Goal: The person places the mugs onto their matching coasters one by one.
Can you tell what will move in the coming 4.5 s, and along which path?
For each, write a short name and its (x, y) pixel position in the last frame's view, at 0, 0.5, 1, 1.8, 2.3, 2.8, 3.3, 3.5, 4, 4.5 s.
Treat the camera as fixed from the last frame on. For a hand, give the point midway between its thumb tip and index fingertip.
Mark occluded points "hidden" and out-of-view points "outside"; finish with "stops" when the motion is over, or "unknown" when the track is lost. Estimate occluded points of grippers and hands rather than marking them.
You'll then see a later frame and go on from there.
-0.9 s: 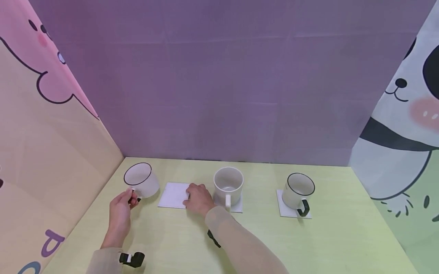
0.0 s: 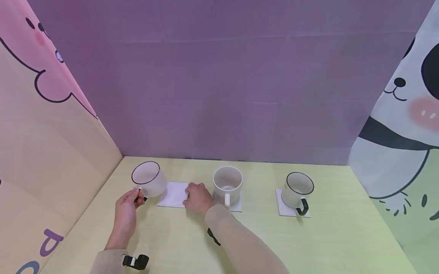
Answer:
white mug with black rim and handle: (149, 180) (155, 181) (159, 181) (166, 182) (170, 184) stops
left hand: (138, 189) (144, 189) (148, 189) (155, 189) (158, 191) stops
right hand: (181, 196) (181, 196) (181, 196) (181, 194) (181, 194) (181, 194) (184, 200) (183, 200) (184, 205) (184, 208)

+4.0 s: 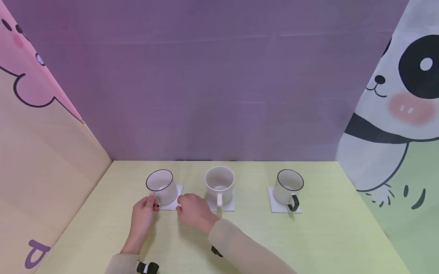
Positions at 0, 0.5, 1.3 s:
right hand: (177, 208) (177, 211) (196, 221)

